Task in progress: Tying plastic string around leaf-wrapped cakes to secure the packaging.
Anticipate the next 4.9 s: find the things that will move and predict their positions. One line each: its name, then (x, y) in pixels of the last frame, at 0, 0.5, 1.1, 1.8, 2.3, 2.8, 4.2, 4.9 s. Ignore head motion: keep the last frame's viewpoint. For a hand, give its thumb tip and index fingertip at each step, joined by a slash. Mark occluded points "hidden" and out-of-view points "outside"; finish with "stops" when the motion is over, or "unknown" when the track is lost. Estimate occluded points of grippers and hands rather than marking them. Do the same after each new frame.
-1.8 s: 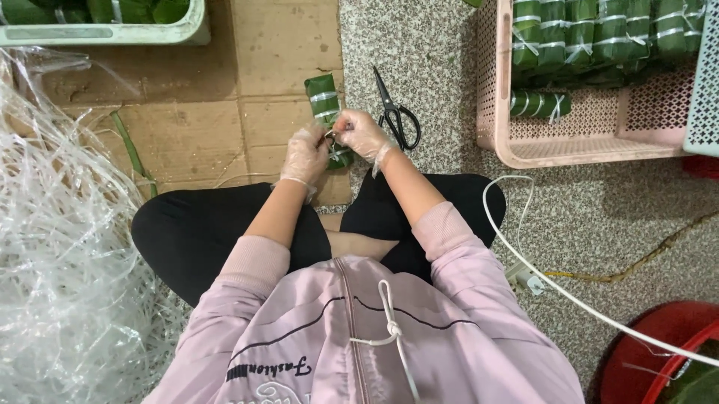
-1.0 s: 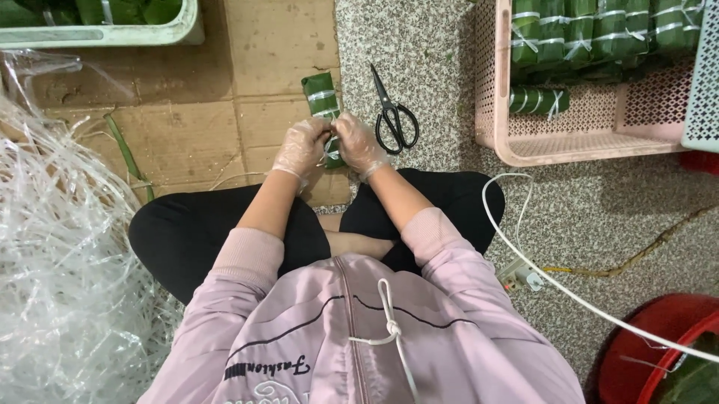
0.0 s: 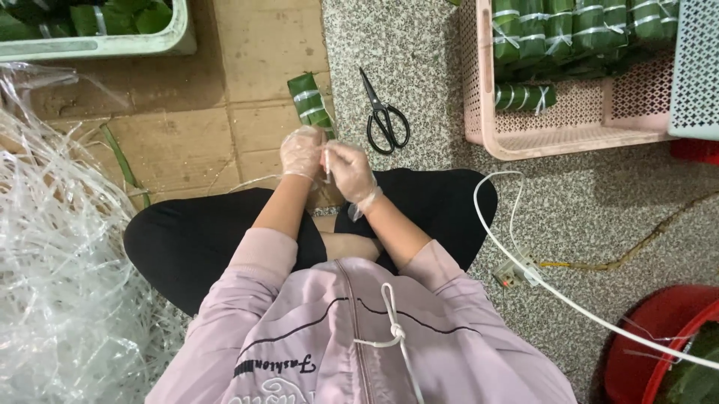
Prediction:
leaf-wrapped cake: (315, 116) (308, 106) (299, 109) (299, 109) hidden hidden (380, 165) (508, 48)
black scissors: (379, 110) (379, 110) (353, 153) (363, 116) (364, 89) stops
clear plastic string: (326, 159) (317, 161) (301, 158) (274, 206) (282, 180) stops
left hand: (322, 141)/(319, 145) (323, 134)/(313, 136) (301, 146)/(304, 147) (258, 142)/(254, 136) (310, 93)/(307, 85) (292, 108)/(278, 83) (366, 156)/(363, 148) outside
right hand: (323, 151)/(319, 165) (351, 157)/(345, 122) (349, 158)/(359, 182) (365, 142)/(376, 136) (308, 115)/(316, 115) (295, 112)/(305, 96) (396, 148)/(391, 139) (499, 85)/(503, 40)

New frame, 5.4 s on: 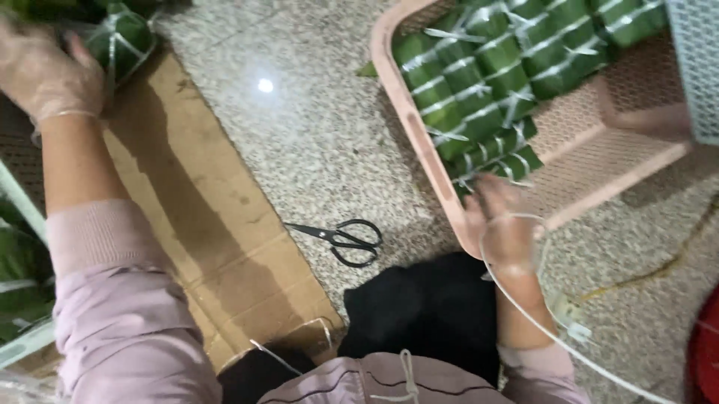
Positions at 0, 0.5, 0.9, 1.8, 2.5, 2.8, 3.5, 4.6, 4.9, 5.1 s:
leaf-wrapped cake: (500, 173) (495, 180) (508, 165) (534, 210) stops
leaf-wrapped cake: hidden (17, 61) (211, 242) (251, 349) (251, 349) (251, 349) (251, 349) (247, 341) (269, 358) (273, 343)
clear plastic string: (281, 356) (281, 356) (296, 347) (343, 321) (282, 328) (252, 334) (214, 282) (221, 298) (225, 304) (232, 296)
left hand: (59, 38)/(32, 41) (59, 81)/(13, 89) (262, 259)/(238, 268) outside/(317, 342) (298, 392)/(311, 364) (262, 358)/(268, 339) (222, 250)/(234, 255) (238, 267)/(241, 284) (302, 295)/(295, 284) (300, 281)/(294, 275)
right hand: (471, 199)/(479, 182) (479, 202)/(483, 193) (488, 169)/(492, 178) (355, 323)/(354, 316) (325, 302)/(323, 302) (314, 313)/(318, 316) (273, 200)/(277, 196) (276, 234)/(275, 236) (298, 266)/(299, 260) (304, 260)/(302, 258)

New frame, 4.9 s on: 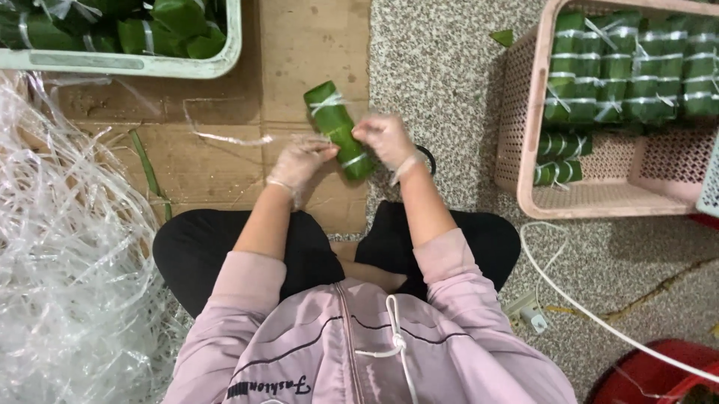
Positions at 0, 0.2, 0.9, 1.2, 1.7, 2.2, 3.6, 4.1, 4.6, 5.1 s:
leaf-wrapped cake: (339, 131) (334, 139) (325, 136) (328, 136) (332, 132) (339, 126) (351, 193) (357, 203) (355, 206) (356, 211)
clear plastic string: (267, 139) (270, 144) (280, 165) (317, 135) (327, 125) (340, 124) (350, 183) (358, 188) (340, 176) (345, 167)
left hand: (342, 156)/(337, 151) (338, 156)/(334, 151) (338, 136)/(339, 135) (307, 121)/(309, 124) (324, 138)/(320, 146) (337, 143)/(329, 157) (341, 179)/(337, 179) (345, 191)/(338, 183) (340, 191)/(339, 192) (353, 174)/(350, 169)
right hand: (351, 134)/(354, 131) (351, 140)/(350, 138) (329, 146)/(325, 141) (332, 142)/(330, 141) (344, 126)/(342, 127) (363, 108)/(363, 117) (378, 155)/(376, 157) (368, 179)/(365, 174) (350, 188)/(344, 182) (351, 187)/(349, 189)

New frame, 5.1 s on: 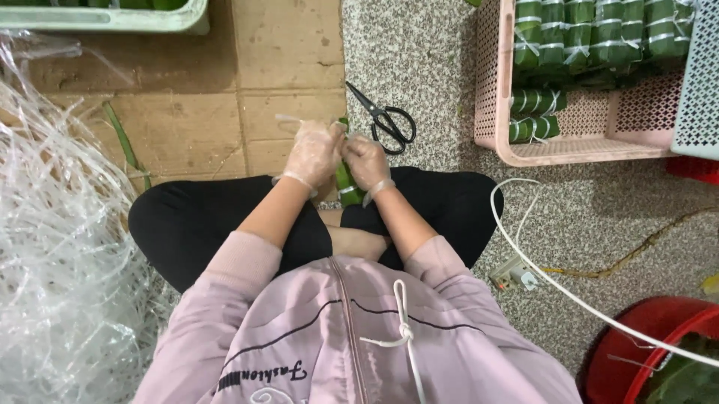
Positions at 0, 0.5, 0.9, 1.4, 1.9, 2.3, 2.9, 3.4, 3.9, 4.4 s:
leaf-wrapped cake: (345, 166) (345, 160) (349, 163) (341, 163) (344, 163) (333, 159) (331, 137) (326, 132) stops
clear plastic string: (333, 132) (342, 141) (343, 148) (342, 150) (336, 157) (331, 155) (319, 138) (327, 123) (326, 125) (319, 129)
left hand: (340, 139)/(338, 134) (336, 148)/(335, 147) (341, 154)/(343, 154) (340, 154)/(339, 155) (337, 156)/(332, 160) (329, 156)/(330, 160) (312, 139)/(315, 143) (316, 134)/(312, 142) stops
right hand: (339, 153)/(338, 155) (341, 141)/(341, 144) (342, 132)/(345, 137) (344, 154)/(342, 154) (343, 158)/(347, 160) (335, 137)/(334, 144) (322, 119)/(332, 118) (347, 99)/(338, 109) (325, 127)/(335, 123) (319, 129)/(317, 127)

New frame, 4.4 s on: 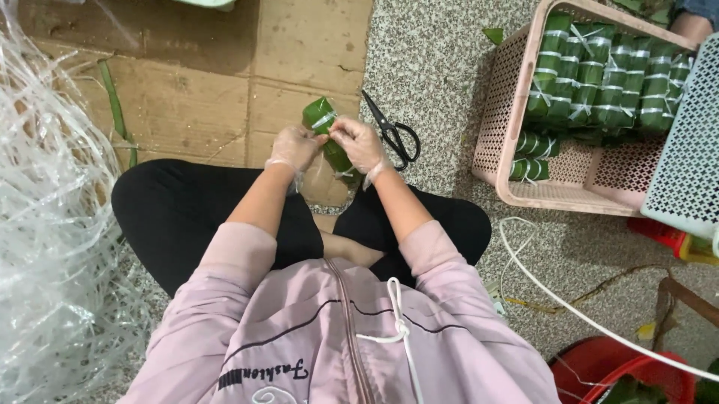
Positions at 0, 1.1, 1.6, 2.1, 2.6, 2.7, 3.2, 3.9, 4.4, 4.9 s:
black scissors: (388, 127) (388, 127) (388, 127) (388, 127) (388, 127) (388, 127) (388, 127) (385, 123) (371, 162) (357, 161)
leaf-wrapped cake: (334, 139) (354, 143) (352, 142) (352, 144) (362, 148) (363, 148) (368, 143) (349, 113) (346, 118) (337, 125)
clear plastic string: (329, 134) (337, 147) (339, 148) (347, 151) (346, 158) (346, 159) (345, 132) (306, 136) (307, 158) (315, 159)
left hand: (326, 140)/(319, 145) (333, 148)/(330, 146) (340, 140)/(337, 137) (342, 135)/(347, 130) (339, 134)/(340, 131) (339, 134)/(338, 131) (338, 140)/(325, 136) (316, 121)/(315, 113) (322, 123)/(323, 126) (319, 127)/(327, 134)
right hand: (331, 133)/(329, 131) (333, 135)/(334, 128) (338, 138)/(341, 135) (350, 127)/(346, 130) (345, 128)/(344, 134) (344, 128)/(343, 133) (353, 137)/(354, 133) (387, 144)/(395, 126) (375, 161)/(369, 185) (347, 164)/(359, 182)

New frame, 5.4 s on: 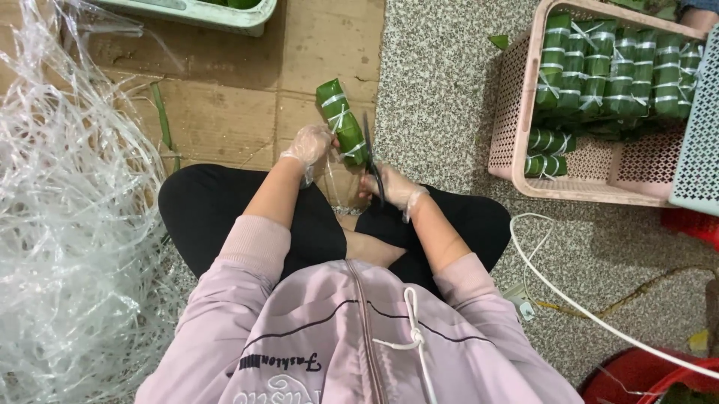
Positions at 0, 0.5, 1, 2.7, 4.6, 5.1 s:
black scissors: (371, 165) (361, 169) (398, 134) (403, 124) stops
clear plastic string: hidden hidden hidden outside (299, 230) (326, 205)
left hand: (327, 143)/(337, 147) (333, 139)/(341, 145) (342, 147)/(350, 142) outside (86, 287)/(94, 243) (303, 129)/(331, 126)
right hand: (360, 176)/(364, 183) (350, 160)/(362, 193) (388, 145)/(398, 145) (360, 139)/(362, 141) (374, 149)/(372, 154) (348, 223)/(352, 226)

